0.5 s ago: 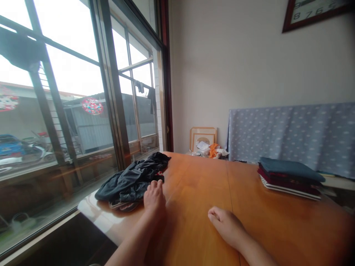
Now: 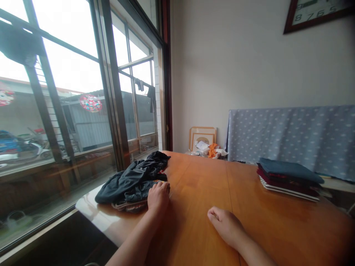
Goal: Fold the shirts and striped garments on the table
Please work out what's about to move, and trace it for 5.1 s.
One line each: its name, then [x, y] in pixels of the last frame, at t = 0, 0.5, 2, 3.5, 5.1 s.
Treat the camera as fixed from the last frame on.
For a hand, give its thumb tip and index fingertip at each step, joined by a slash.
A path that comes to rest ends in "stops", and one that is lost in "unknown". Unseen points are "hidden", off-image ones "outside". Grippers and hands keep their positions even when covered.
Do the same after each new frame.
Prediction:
multicolored striped shirt: [132, 206] [155, 193] [144, 199] [202, 205] [200, 217]
left hand: [167, 187]/[169, 186] [155, 189]/[157, 186] [148, 186]/[146, 187] [175, 190]/[177, 189] unknown
right hand: [210, 215]/[210, 220] [210, 215]/[211, 221] [186, 212]/[183, 213] unknown

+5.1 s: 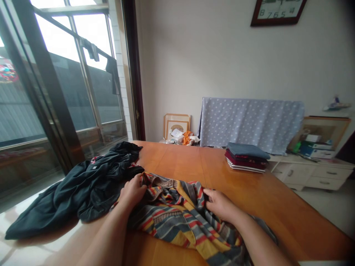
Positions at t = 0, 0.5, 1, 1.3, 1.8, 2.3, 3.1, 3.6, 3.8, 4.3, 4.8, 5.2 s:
multicolored striped shirt: [180, 218] [186, 216] [187, 215] [188, 215] [186, 214] [184, 212] outside [190, 193] [189, 189] [188, 188] [189, 184] [183, 206]
right hand: [204, 205]/[197, 195] [231, 191]/[231, 192] [220, 201]/[223, 203] [227, 187]/[230, 189] [226, 185]/[228, 191] [218, 188]/[220, 177] outside/[330, 203] [231, 155]/[232, 144] [226, 174]/[224, 164] [213, 216]/[219, 223] [223, 226]/[212, 212] [229, 229]/[221, 221]

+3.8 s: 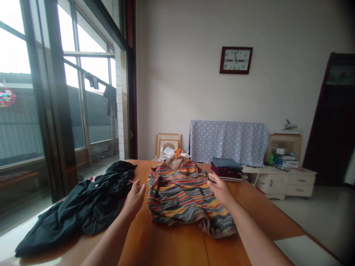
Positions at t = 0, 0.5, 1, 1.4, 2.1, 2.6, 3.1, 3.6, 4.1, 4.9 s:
multicolored striped shirt: [182, 197] [181, 195] [182, 192] [177, 208] [179, 209] [177, 213] [176, 213] [177, 209] [175, 208] [176, 159]
left hand: [146, 184]/[143, 182] [161, 209]/[153, 217] [160, 204]/[157, 206] [130, 211]/[125, 210] [142, 245]/[141, 219] [121, 238]/[121, 228] [116, 239]/[117, 230] [110, 233]/[113, 220] [100, 221]/[100, 212] [127, 152]/[124, 146]
right hand: [208, 181]/[207, 174] [200, 215]/[205, 220] [209, 223]/[200, 214] [211, 220]/[206, 218] [229, 231]/[231, 237] [233, 231]/[240, 243] [250, 256]/[243, 248] [248, 225]/[241, 223] [255, 226]/[253, 225] [228, 152]/[227, 150]

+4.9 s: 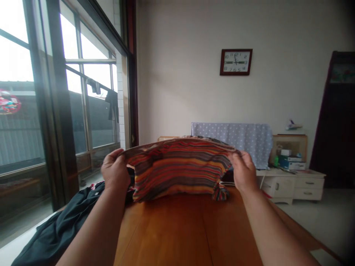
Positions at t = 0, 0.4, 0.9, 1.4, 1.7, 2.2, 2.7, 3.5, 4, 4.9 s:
multicolored striped shirt: [179, 166] [175, 187] [176, 209] [178, 222] [176, 221] [177, 211] [177, 216] [179, 219] [178, 222] [177, 216]
right hand: [233, 157]/[232, 156] [237, 197]/[234, 194] [248, 239]/[244, 242] [255, 247]/[252, 248] outside/[231, 265] [236, 231]/[231, 226] [237, 249]/[241, 242] [268, 265]/[260, 250] [254, 261]/[255, 254] [189, 218]/[199, 226]

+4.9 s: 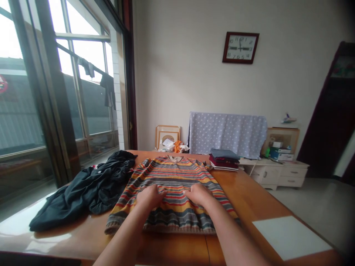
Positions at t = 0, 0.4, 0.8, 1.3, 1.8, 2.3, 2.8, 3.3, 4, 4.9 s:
multicolored striped shirt: [174, 191] [174, 193] [174, 192] [173, 191] [172, 191] [171, 192] [172, 194] [173, 191] [175, 193] [176, 201]
left hand: [166, 192]/[158, 196] [161, 195]/[160, 198] [161, 189]/[159, 194] [161, 190]/[159, 194] [150, 198]/[149, 203] [147, 211]/[144, 211] [161, 233]/[165, 232] [163, 227]/[165, 228] [164, 215]/[160, 223] [154, 215]/[153, 223]
right hand: [184, 192]/[192, 199] [188, 194]/[191, 198] [185, 195]/[192, 201] [188, 192]/[192, 198] [187, 189]/[192, 196] [195, 212]/[198, 217] [215, 225]/[214, 227] [213, 232]/[212, 231] [207, 225]/[210, 224] [226, 219]/[223, 225]

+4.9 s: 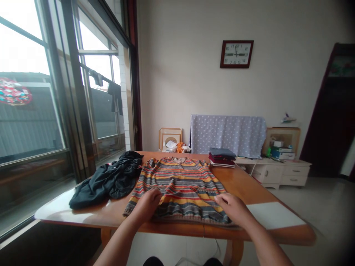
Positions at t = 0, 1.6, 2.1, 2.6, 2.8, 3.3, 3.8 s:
multicolored striped shirt: [177, 186] [173, 183] [168, 176] [171, 183] stops
left hand: [161, 196]/[160, 202] [155, 165]/[155, 169] [154, 163]/[154, 167] [157, 167]/[156, 171] [158, 172]/[156, 173] [160, 177]/[156, 175] [159, 176]/[155, 175]
right hand: [217, 198]/[215, 204] [189, 173]/[190, 174] unknown

